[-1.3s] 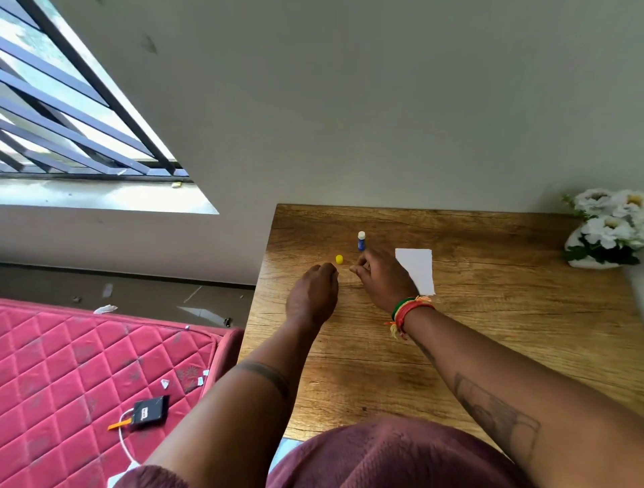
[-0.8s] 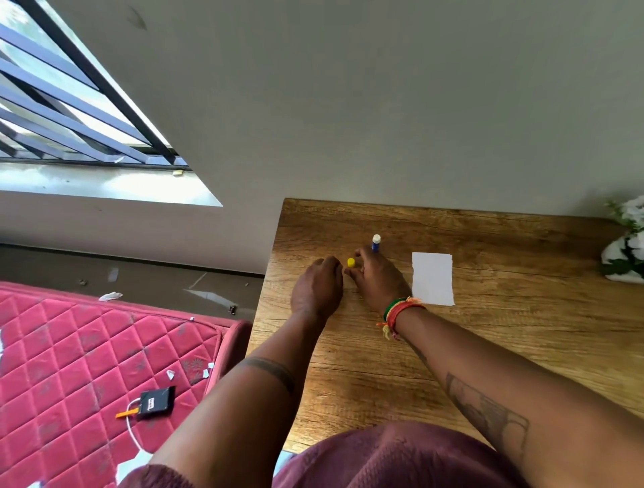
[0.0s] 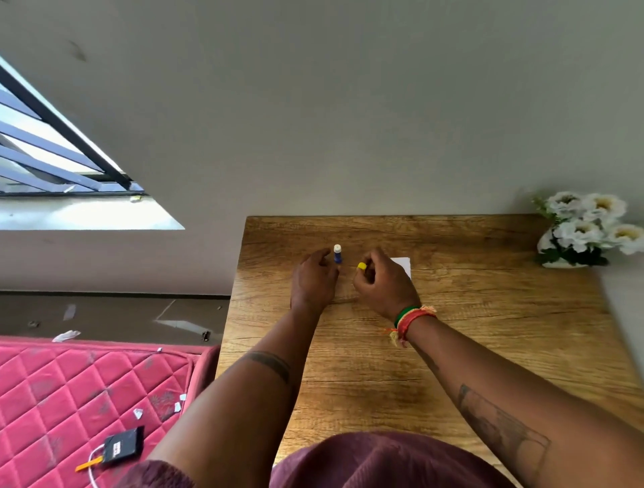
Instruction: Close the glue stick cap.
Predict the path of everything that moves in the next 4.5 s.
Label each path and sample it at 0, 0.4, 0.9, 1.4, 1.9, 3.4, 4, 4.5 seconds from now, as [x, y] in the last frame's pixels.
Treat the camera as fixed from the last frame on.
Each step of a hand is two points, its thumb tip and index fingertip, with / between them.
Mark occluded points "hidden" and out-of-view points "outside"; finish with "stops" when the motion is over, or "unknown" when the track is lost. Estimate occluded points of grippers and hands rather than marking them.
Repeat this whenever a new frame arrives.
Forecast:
blue glue stick: [338, 255] [344, 254] [350, 249] [370, 256] [390, 251] [393, 253] [389, 259] [398, 252]
yellow glue stick cap: [362, 267] hidden hidden hidden hidden [405, 245] [394, 238] [402, 238]
left hand: [334, 266]/[328, 249] [346, 249]/[342, 247] [356, 246]/[355, 251] [374, 252]/[369, 260] [397, 248]/[391, 252] [401, 261]/[397, 249] [397, 255]/[394, 248] [404, 253]/[402, 245]
right hand: [359, 271]/[365, 268] [377, 257]/[372, 256] [352, 268]/[357, 274] [363, 279]/[382, 288] [386, 272]/[384, 274] [412, 252]/[409, 241] [385, 282]/[393, 231] [394, 268]/[407, 223]

